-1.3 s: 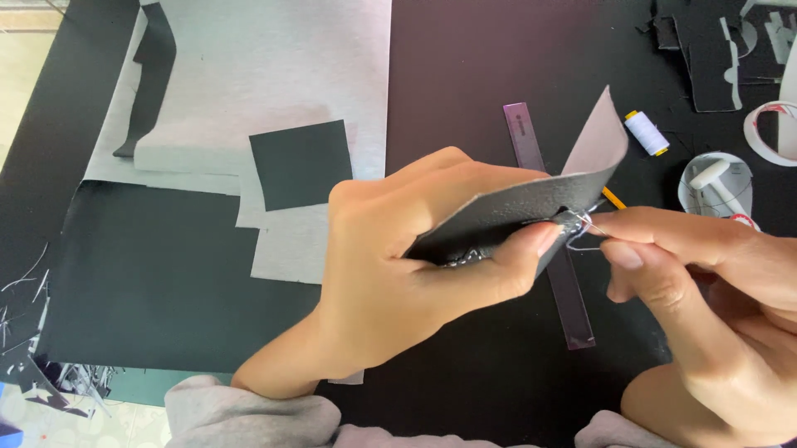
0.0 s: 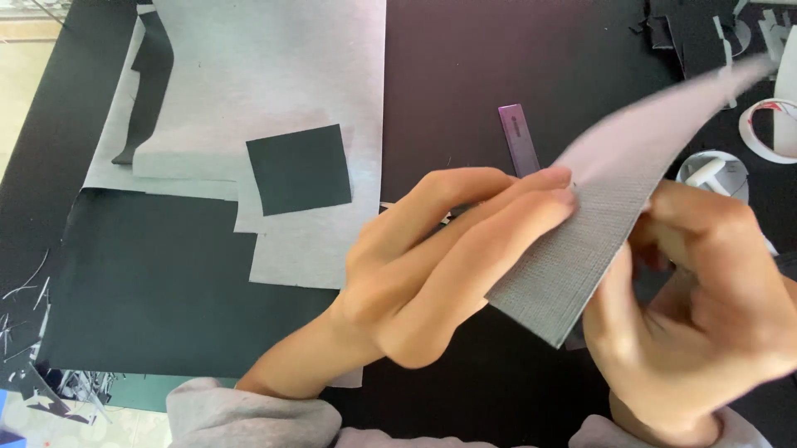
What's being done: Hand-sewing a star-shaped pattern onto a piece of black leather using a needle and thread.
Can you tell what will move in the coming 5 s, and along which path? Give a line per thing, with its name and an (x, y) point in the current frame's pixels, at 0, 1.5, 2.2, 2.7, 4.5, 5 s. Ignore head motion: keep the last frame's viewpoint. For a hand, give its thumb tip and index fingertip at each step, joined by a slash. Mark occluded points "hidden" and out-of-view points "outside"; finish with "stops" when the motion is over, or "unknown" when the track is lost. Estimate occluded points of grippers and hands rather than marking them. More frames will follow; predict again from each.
black leather piece with stitched stars: (604, 199) (587, 166) (535, 119) (570, 209) (567, 205) (567, 215)
sewing needle with white thread: hidden (553, 161) (512, 142) hidden hidden (576, 219)
left hand: (554, 204)/(545, 187) (532, 175)/(532, 172) (410, 125)/(467, 112) (520, 190)/(533, 190) (522, 194)/(515, 205) (524, 210)/(522, 210)
right hand: (623, 204)/(619, 208) (580, 188)/(561, 173) (535, 208)/(514, 228) outside/(725, 153) unknown

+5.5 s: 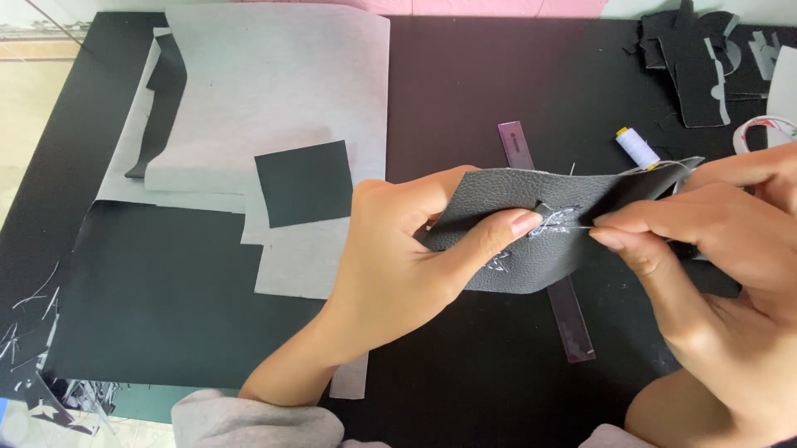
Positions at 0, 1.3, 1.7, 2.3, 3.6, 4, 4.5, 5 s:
black leather piece with stitched stars: (563, 221) (571, 254) (581, 285) (594, 288) (554, 229) (557, 234) (553, 228) (570, 305)
sewing needle with white thread: (573, 227) (731, 201) (682, 186) (620, 167) (578, 228) (590, 236) (594, 240) (601, 294)
left hand: (524, 220)/(513, 232) (524, 224)/(536, 220) (545, 262)/(553, 256) (562, 259)/(564, 256) (522, 213)/(507, 215) (535, 222)/(502, 216) (528, 206)/(523, 202) (517, 263)/(548, 297)
right hand: (610, 219)/(607, 232) (785, 220)/outside unknown

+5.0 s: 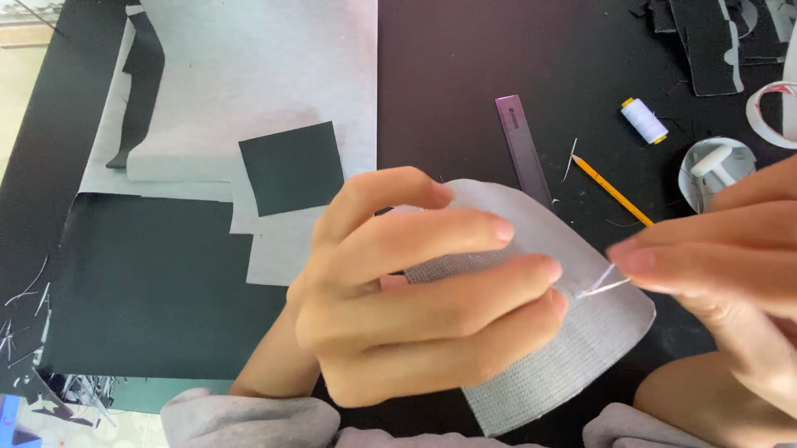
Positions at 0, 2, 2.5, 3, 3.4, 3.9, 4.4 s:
black leather piece with stitched stars: (567, 317) (561, 288) (558, 301) (560, 290) (561, 293) (558, 275) (553, 213)
left hand: (503, 270)/(541, 305) (520, 268)/(468, 281) (526, 291)/(465, 309) (524, 277)/(515, 254) (525, 282)/(508, 273) (519, 247)/(506, 237) (512, 188)/(492, 166)

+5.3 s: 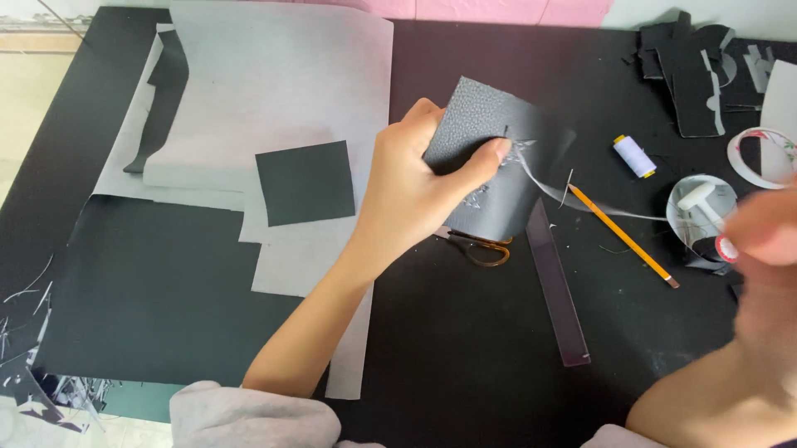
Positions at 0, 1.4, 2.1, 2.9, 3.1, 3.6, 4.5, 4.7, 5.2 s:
black leather piece with stitched stars: (511, 162) (537, 204) (544, 206) (585, 187) (594, 191) (583, 197) (594, 233) (599, 229) (579, 207)
sewing needle with white thread: (623, 212) (574, 234) (573, 232) hidden hidden hidden hidden hidden (553, 195)
left hand: (500, 150)/(466, 167) (538, 221)/(510, 230) (538, 218)/(532, 208) (521, 203)/(555, 212) (569, 228)/(568, 214) (548, 215)/(539, 187) (549, 233)/(558, 229) (550, 226)/(562, 234) (560, 207)/(538, 186)
right hand: (762, 247)/(728, 234) (593, 250)/(589, 247) (592, 245)/(587, 245) (595, 224)/(593, 234) (613, 224)/(613, 238) (594, 226)/(588, 261) (612, 241)/(597, 239) (624, 239)/(601, 242) (573, 231)/(577, 254)

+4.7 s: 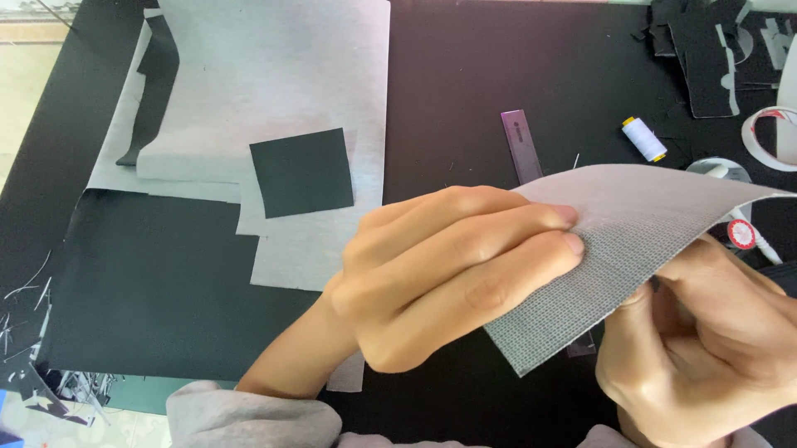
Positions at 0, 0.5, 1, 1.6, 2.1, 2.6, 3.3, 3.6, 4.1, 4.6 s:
black leather piece with stitched stars: (608, 236) (584, 209) (580, 193) (599, 242) (601, 263) (599, 255) (582, 250) (579, 262) (581, 331) (579, 332)
sewing needle with white thread: hidden (556, 189) (555, 151) (594, 189) (588, 155) (671, 148) (635, 177) (630, 213) (620, 292) (610, 297)
left hand: (551, 233)/(565, 240) (563, 210)/(538, 185) (560, 200)/(545, 172) (498, 199)/(567, 219) (555, 217)/(560, 205) (546, 206)/(549, 205) (557, 230)/(574, 199) (557, 237)/(564, 211) (555, 262)/(573, 285) (554, 265)/(572, 287)
right hand: (634, 237)/(609, 241) (577, 229)/(582, 253) (571, 217)/(568, 213) (667, 180)/(650, 188) (607, 112)/(574, 131) (788, 39)/(788, 32) (729, 118)/(704, 68) (651, 193)/(631, 199) (677, 269)/(630, 270) (682, 267)/(622, 280)

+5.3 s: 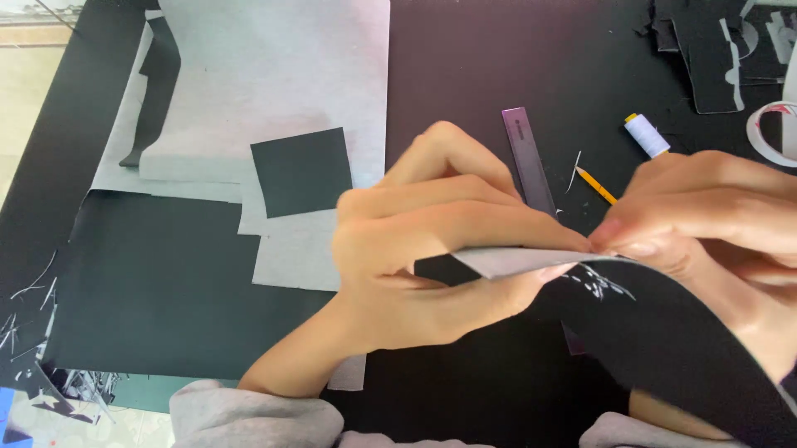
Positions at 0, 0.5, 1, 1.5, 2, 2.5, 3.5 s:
black leather piece with stitched stars: (623, 292) (620, 296) (609, 306) (606, 377) (600, 401) (600, 399) (624, 354)
sewing needle with white thread: (603, 254) (605, 261) (602, 261) (615, 328) (628, 360) (629, 358) hidden
left hand: (556, 251)/(569, 243) (574, 267)/(579, 250) (566, 255)/(578, 250) (458, 282)/(510, 352) (448, 295)/(581, 350) (454, 332)/(591, 352) (587, 309)/(584, 297)
right hand: (619, 248)/(604, 241) (607, 225)/(595, 242) (607, 224)/(597, 241) (659, 284)/(621, 293) (668, 350)/(640, 321) (665, 345)/(638, 317) (647, 304)/(627, 284)

